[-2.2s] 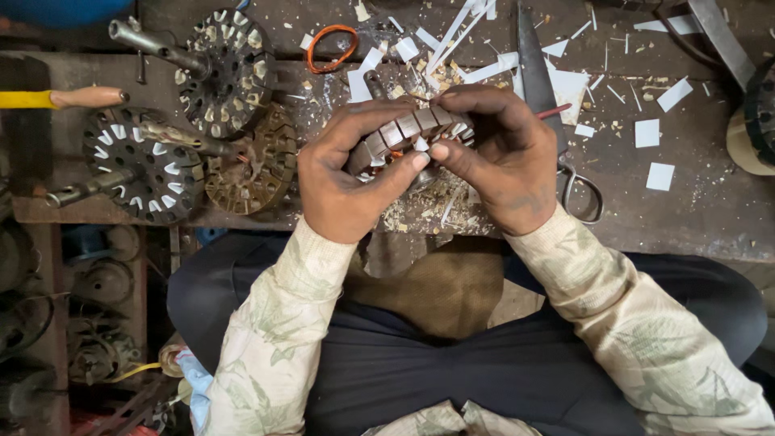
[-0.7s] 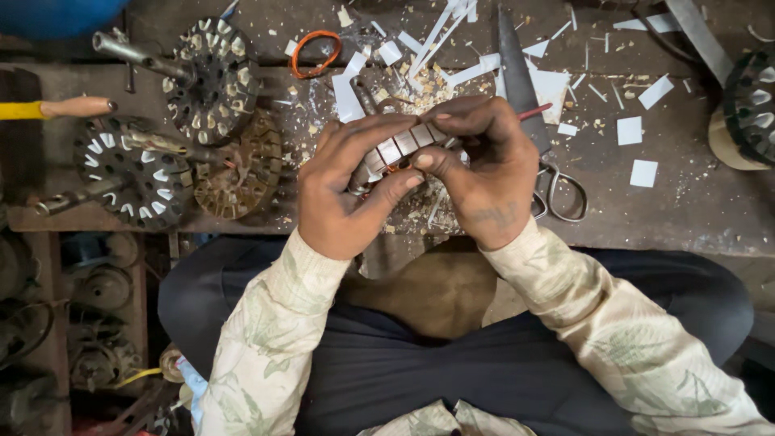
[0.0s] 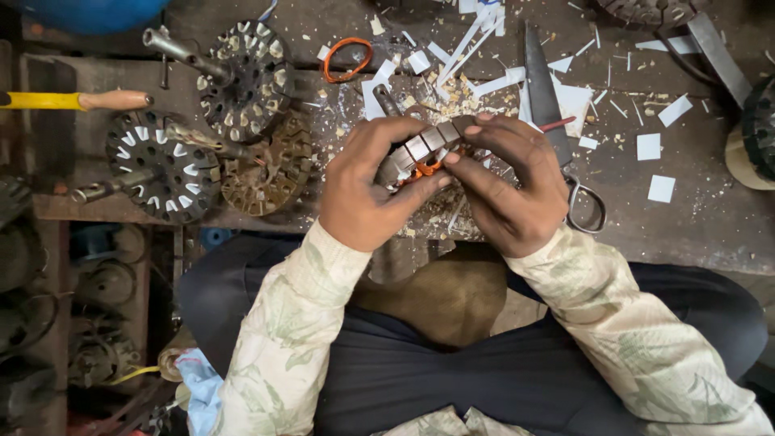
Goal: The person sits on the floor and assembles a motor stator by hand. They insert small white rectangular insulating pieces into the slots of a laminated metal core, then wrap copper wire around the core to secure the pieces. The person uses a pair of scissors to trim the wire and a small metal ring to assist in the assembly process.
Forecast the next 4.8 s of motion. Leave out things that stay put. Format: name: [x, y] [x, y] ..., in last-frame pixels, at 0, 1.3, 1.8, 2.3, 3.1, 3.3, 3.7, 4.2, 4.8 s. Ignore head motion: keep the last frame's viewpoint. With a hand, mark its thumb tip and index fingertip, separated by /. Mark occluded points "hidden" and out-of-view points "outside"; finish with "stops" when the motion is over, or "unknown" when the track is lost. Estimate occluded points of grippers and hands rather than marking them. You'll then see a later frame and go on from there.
stator with copper windings: [426, 149] [419, 167] [403, 135] [399, 145] [406, 148] [405, 146] [407, 145] [403, 138] [410, 140]
left hand: [443, 180]/[419, 126] [416, 194]/[413, 108] [392, 157]/[397, 107] [390, 148]/[390, 127] [404, 152]/[393, 131] [405, 146]/[397, 128] [406, 152]/[402, 131] [400, 139]/[398, 119] [399, 145]/[407, 122]
right hand: [462, 177]/[451, 156] [438, 231]/[450, 213] [399, 267]/[387, 215] [427, 186]/[423, 160] [436, 187]/[421, 157] [438, 185]/[424, 154] stops

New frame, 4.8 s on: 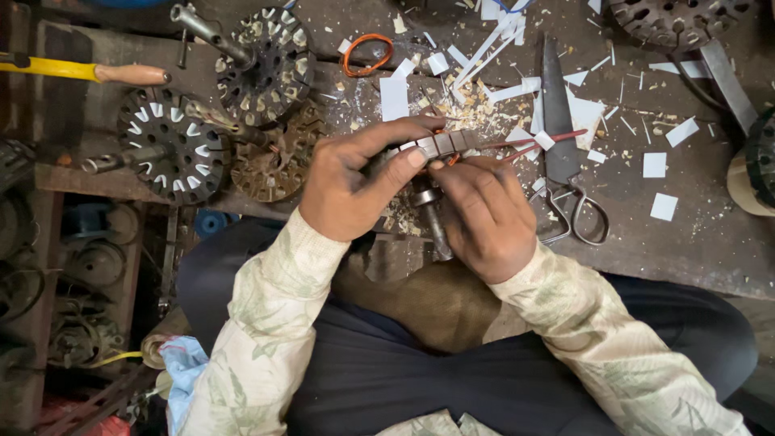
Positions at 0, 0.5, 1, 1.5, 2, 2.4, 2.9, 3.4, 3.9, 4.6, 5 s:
stator with copper windings: [426, 150] [422, 152] [422, 152] [423, 138] [430, 147] [429, 147] [432, 141] [428, 139] [435, 143] [442, 142] [430, 143]
red tweezers: [544, 142] [544, 142] [495, 165] [445, 189] [434, 192] [433, 189] [459, 183] [458, 184] [454, 180] [452, 171] [522, 199]
left hand: [416, 155]/[425, 132] [411, 145]/[416, 118] [413, 148]/[426, 123] [411, 137]/[424, 110] [421, 150]/[431, 120] [418, 151]/[427, 122] [417, 144]/[424, 115] [415, 144]/[421, 113] [426, 154]/[430, 123] [429, 152]/[434, 120] [412, 142]/[417, 113]
right hand: [452, 193]/[441, 161] [517, 206]/[492, 162] [519, 157]/[525, 130] [455, 209]/[460, 172] [458, 223]/[455, 173] [444, 214]/[450, 172] [466, 206]/[473, 158] [473, 219]/[466, 165] [466, 218]/[468, 159] [464, 217]/[463, 155] [513, 201]/[535, 148]

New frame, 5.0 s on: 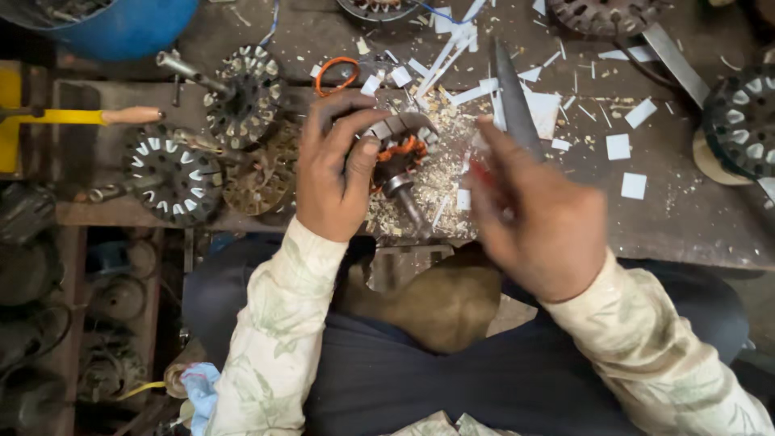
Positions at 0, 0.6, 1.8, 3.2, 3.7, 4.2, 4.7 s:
stator with copper windings: [394, 137] [380, 148] [393, 122] [386, 129] [393, 143] [382, 117] [410, 160]
red tweezers: [482, 177] [433, 177] [416, 159] [530, 101] [551, 93] [563, 101] hidden
left hand: [376, 137]/[380, 112] [421, 187]/[355, 81] [395, 162]/[424, 83] [407, 155]/[383, 85] [407, 165]/[408, 104] [387, 118]/[365, 65] [408, 165]/[391, 96]
right hand: [472, 178]/[480, 127] [430, 193]/[433, 156] [448, 160]/[424, 134] [543, 118]/[546, 92] [562, 112]/[565, 96] [560, 118]/[568, 88] [549, 120]/[553, 94]

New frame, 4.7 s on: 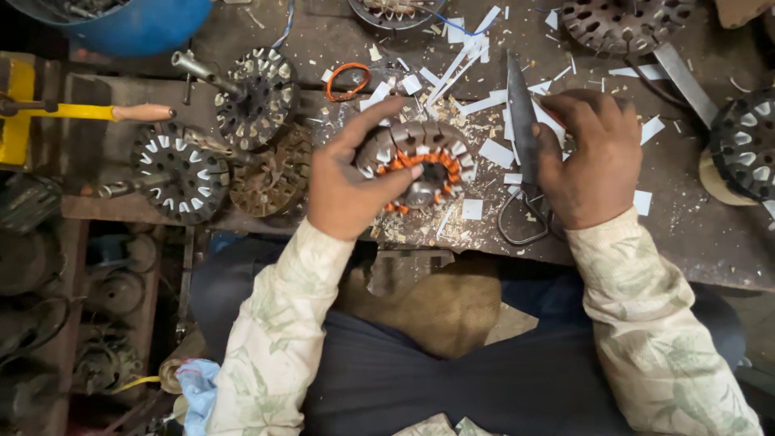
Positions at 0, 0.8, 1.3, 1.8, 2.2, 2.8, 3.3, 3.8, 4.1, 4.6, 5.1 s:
stator with copper windings: [414, 165] [418, 184] [418, 181] [416, 178] [397, 172] stops
large metal scissors: [528, 150] [528, 150] [528, 150] [528, 150] [528, 150] [525, 151] [528, 230] [517, 215] [516, 219] [534, 162] [505, 134]
white insulating paper square: [472, 210] [472, 210] [471, 201] [493, 158] [472, 182] [426, 151] [527, 132] [515, 147] [510, 155] [320, 87] [410, 131]
left hand: [411, 172]/[397, 107] [419, 190]/[411, 141] [412, 191]/[406, 136] [417, 193]/[408, 123] [463, 209]/[452, 170] [421, 163]/[418, 139] [503, 144]/[497, 125] [504, 154]/[499, 138] [504, 161]/[499, 141] [324, 96]/[312, 69] [411, 137]/[409, 125]
right hand: [545, 133]/[549, 110] [528, 144]/[529, 127] [478, 208]/[482, 184] [506, 172]/[504, 158] [491, 193]/[490, 170] [529, 211]/[550, 162] [529, 307]/[502, 228] [482, 294]/[493, 226] [478, 289]/[490, 228] [530, 209]/[570, 179] [457, 160]/[458, 126]

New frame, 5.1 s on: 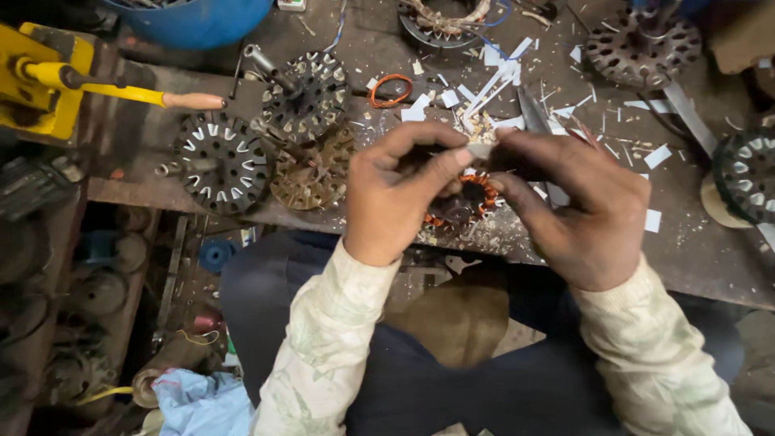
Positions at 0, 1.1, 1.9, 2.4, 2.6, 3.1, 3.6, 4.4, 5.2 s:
white insulating paper square: [480, 151] [504, 181] [506, 184] [516, 189] [514, 196] [509, 204] [559, 198] [501, 191] [513, 189]
left hand: [462, 155]/[459, 143] [491, 179]/[484, 174] [489, 178]/[485, 169] [510, 197]/[501, 182] [509, 200]/[498, 181] [495, 200]/[496, 198] [506, 195]/[507, 175] [482, 189]/[484, 181] [487, 191]/[494, 162]
right hand: [509, 183]/[517, 148] [508, 189]/[521, 177] [511, 201]/[520, 176] [533, 193]/[537, 184] [526, 202]/[541, 191] [512, 209]/[536, 196] [555, 206]/[561, 189] [514, 204]/[524, 184] [516, 193]/[533, 172]

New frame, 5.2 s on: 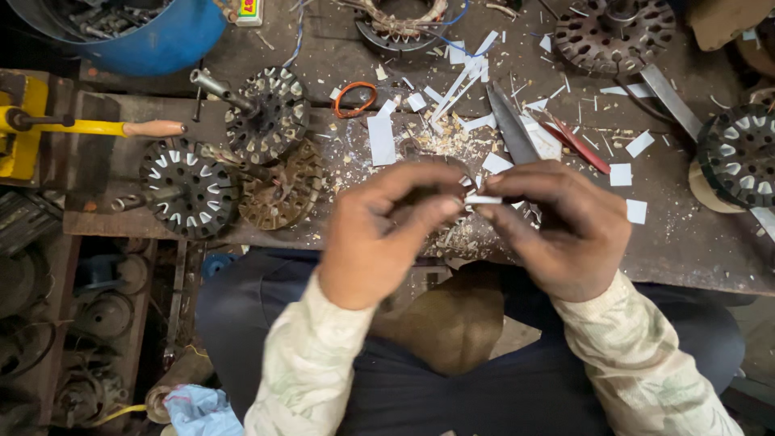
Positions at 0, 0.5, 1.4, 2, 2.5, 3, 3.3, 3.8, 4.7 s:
white insulating paper square: [483, 200] [468, 190] [448, 210] [452, 214] stops
left hand: [454, 205]/[460, 175] [438, 217]/[418, 164] [416, 229]/[386, 184] [410, 233]/[432, 213] [418, 233]/[434, 213] stops
right hand: [487, 204]/[501, 182] [478, 198]/[488, 184] [459, 234]/[457, 212] [460, 225]/[471, 213] [458, 228]/[463, 212] [467, 225]/[469, 204] [470, 229]/[467, 207] [463, 231]/[461, 211] [459, 233]/[462, 215]

